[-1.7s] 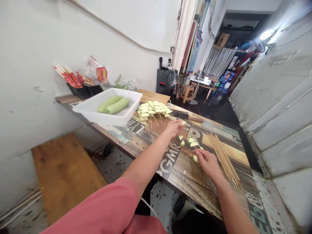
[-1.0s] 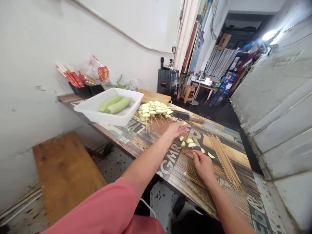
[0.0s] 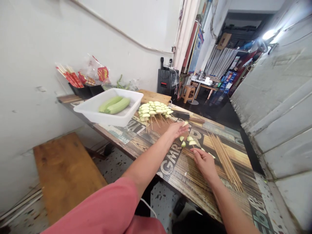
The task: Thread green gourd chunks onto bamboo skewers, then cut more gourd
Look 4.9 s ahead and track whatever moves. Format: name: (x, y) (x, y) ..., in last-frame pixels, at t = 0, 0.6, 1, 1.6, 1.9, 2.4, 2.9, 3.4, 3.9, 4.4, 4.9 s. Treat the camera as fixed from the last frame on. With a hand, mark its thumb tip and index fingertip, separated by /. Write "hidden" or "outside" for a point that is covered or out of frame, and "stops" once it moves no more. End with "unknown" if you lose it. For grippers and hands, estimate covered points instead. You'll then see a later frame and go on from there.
pale green gourd chunk: (185, 124) (184, 121) (179, 121) (182, 122) (186, 123) (183, 121) stops

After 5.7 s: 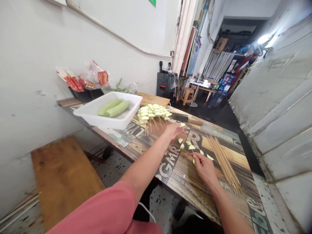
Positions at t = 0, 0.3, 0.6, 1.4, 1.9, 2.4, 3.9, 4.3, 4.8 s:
bamboo skewer with gourd chunks: (191, 147) (192, 147) (192, 146) (236, 140) (216, 140) (198, 142) (192, 146) stops
pale green gourd chunk: (210, 157) (210, 157) (210, 157) (210, 157) (202, 138) (184, 129) (182, 125) stops
left hand: (181, 125)/(181, 124) (183, 126)/(183, 125) (182, 125)/(183, 125) (207, 160)/(210, 158) (201, 138)/(200, 140) (183, 125)/(183, 123) stops
right hand: (194, 155)/(190, 156) (195, 155)/(190, 156) (194, 154)/(190, 155) (232, 148)/(224, 145) (215, 148)/(209, 147) (200, 152)/(196, 153) (195, 155)/(191, 156) stops

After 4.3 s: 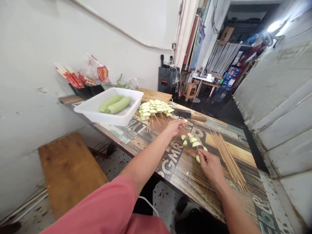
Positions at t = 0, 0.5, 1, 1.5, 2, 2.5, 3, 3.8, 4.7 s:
bamboo skewer with gourd chunks: (195, 143) (195, 143) (194, 143) (194, 143) (194, 143) (193, 144) (196, 141) (228, 135) (216, 136)
pale green gourd chunk: (185, 121) (185, 121) (186, 124) (186, 122) (188, 127) (188, 128) (193, 130) (229, 129) (216, 129)
pale green gourd chunk: (205, 149) (205, 149) (205, 149) (205, 149) (205, 149) (205, 149) (205, 149) (205, 151) (202, 136)
left hand: (186, 121)/(186, 121) (185, 121)/(186, 121) (187, 122)/(186, 122) (186, 121)/(187, 123) (187, 122)/(187, 124) (188, 123)/(187, 125) (194, 127)/(193, 130) (206, 153)/(206, 151) (201, 138)/(202, 138)
right hand: (199, 152)/(195, 153) (199, 153)/(195, 152) (198, 153)/(193, 153) (197, 152)/(193, 152) (197, 153)/(193, 153) (197, 154)/(193, 153) (198, 153)/(195, 151) (227, 146)/(221, 144) (217, 147)/(211, 145)

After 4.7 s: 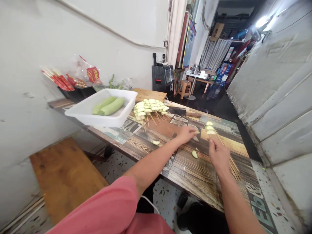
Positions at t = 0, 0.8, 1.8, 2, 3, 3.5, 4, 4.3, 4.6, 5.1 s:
bamboo skewer with gourd chunks: (211, 131) (192, 136) (191, 136) (191, 137) (189, 137) (189, 138) (190, 136) (193, 135) (204, 131) (209, 131)
pale green gourd chunk: (209, 124) (189, 131) (188, 131) (188, 132) (186, 131) (186, 132) (188, 131) (191, 129) (203, 126) (208, 125)
pale green gourd chunk: (197, 131) (181, 118) (180, 118) (181, 118) (183, 120) (183, 124) (187, 124) (189, 125) (201, 121) (207, 122)
left hand: (197, 134)/(198, 134) (180, 119)/(180, 119) (179, 118)/(179, 119) (180, 118)/(179, 119) (180, 116)/(183, 118) (182, 119)/(183, 121) unknown
right hand: (211, 141)/(207, 139) (197, 147)/(194, 146) (196, 148)/(194, 146) (196, 148)/(194, 146) (193, 148)/(190, 147) (193, 149)/(189, 150) (193, 148)/(191, 149) (196, 146)/(193, 146) (206, 143)/(203, 141) (210, 142)/(207, 141)

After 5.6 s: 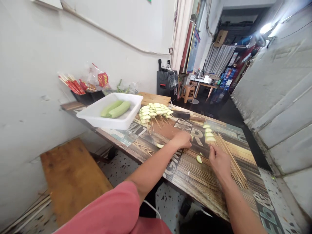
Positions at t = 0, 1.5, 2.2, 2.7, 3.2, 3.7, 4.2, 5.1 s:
bamboo skewer with gourd chunks: (209, 136) (193, 140) (193, 140) (192, 140) (190, 141) (190, 141) (192, 137) (209, 133)
pale green gourd chunk: (208, 131) (190, 136) (190, 136) (189, 135) (188, 136) (188, 136) (191, 133) (209, 129)
pale green gourd chunk: (207, 127) (187, 133) (187, 133) (187, 132) (186, 132) (186, 132) (189, 130) (208, 126)
pale green gourd chunk: (190, 140) (182, 122) (183, 122) (184, 122) (184, 123) (185, 124) (189, 126) (208, 123)
pale green gourd chunk: (183, 137) (183, 137) (183, 137) (183, 137) (183, 137) (183, 137) (183, 137) (183, 130)
left hand: (189, 144)/(190, 143) (182, 122)/(182, 122) (183, 122)/(183, 122) (184, 121)/(184, 123) (184, 121)/(184, 123) (186, 123)/(185, 125) (191, 126)/(190, 127) unknown
right hand: (211, 147)/(207, 146) (199, 152)/(197, 154) (198, 152)/(196, 152) (197, 152)/(194, 152) (194, 152)/(190, 153) (194, 152)/(190, 153) (194, 149)/(190, 150) (211, 144)/(206, 144)

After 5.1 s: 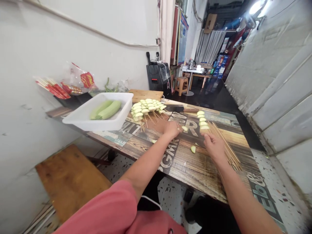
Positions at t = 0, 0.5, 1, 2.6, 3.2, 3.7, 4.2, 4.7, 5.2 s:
bamboo skewer with gourd chunks: (203, 123) (189, 129) (188, 129) (206, 122) (195, 125) (189, 128) (188, 129) stops
pale green gourd chunk: (202, 120) (188, 126) (186, 127) (205, 118) (194, 122) (188, 125) (186, 127) stops
pale green gourd chunk: (201, 116) (186, 123) (184, 124) (204, 115) (192, 119) (185, 122) (183, 124) stops
pale green gourd chunk: (200, 113) (184, 120) (182, 121) (203, 111) (191, 116) (183, 119) (181, 121) stops
pale green gourd chunk: (193, 149) (193, 149) (193, 149) (192, 130) (182, 121) (179, 116) (177, 115) stops
right hand: (205, 134)/(200, 134) (197, 140)/(193, 141) (196, 141)/(192, 141) (207, 135)/(206, 133) (200, 138)/(197, 138) (196, 140)/(193, 141) (195, 142)/(192, 141) stops

